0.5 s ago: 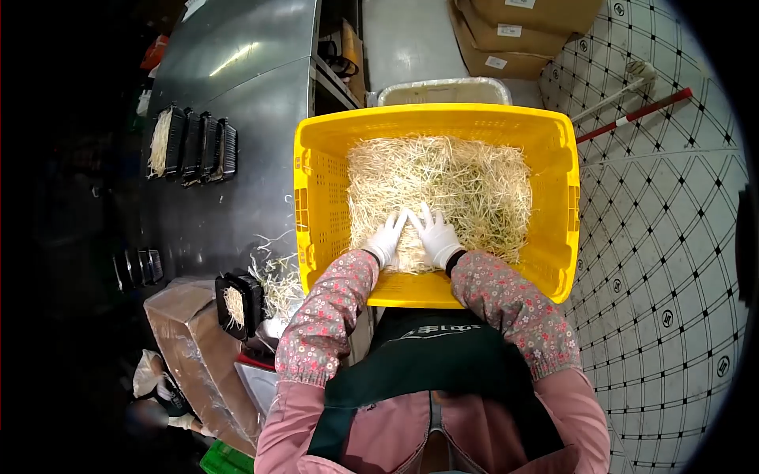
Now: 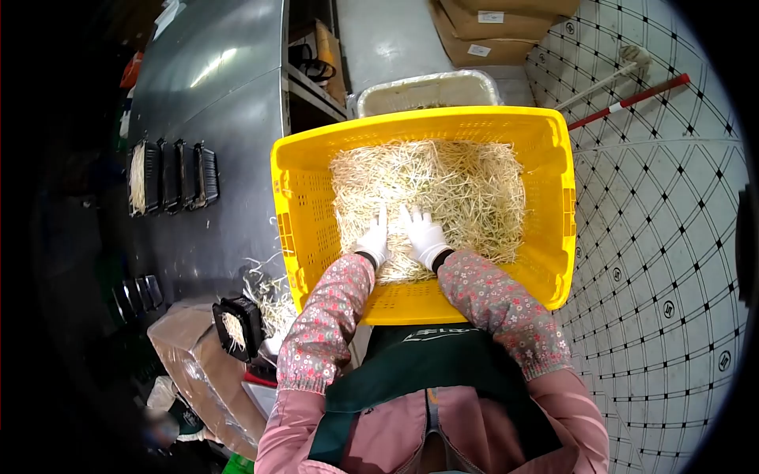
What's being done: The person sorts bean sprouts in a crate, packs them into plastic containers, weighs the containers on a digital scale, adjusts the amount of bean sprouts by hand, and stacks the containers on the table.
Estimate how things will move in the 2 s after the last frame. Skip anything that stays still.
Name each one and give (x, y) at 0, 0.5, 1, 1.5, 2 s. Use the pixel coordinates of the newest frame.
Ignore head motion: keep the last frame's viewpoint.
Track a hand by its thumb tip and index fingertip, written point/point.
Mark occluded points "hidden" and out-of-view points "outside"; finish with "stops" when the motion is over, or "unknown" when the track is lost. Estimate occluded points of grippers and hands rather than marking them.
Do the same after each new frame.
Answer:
handful of bean sprouts: hidden (419, 203) (471, 151) (505, 144) hidden
left hand: (388, 255)/(384, 208) (366, 265)/(369, 258) (378, 276)/(374, 256) (358, 277)/(354, 262) (371, 255)/(360, 227)
right hand: (414, 247)/(404, 207) (425, 213)/(426, 201) (437, 174)/(461, 151) (502, 141)/(503, 131) (421, 198)/(426, 153)

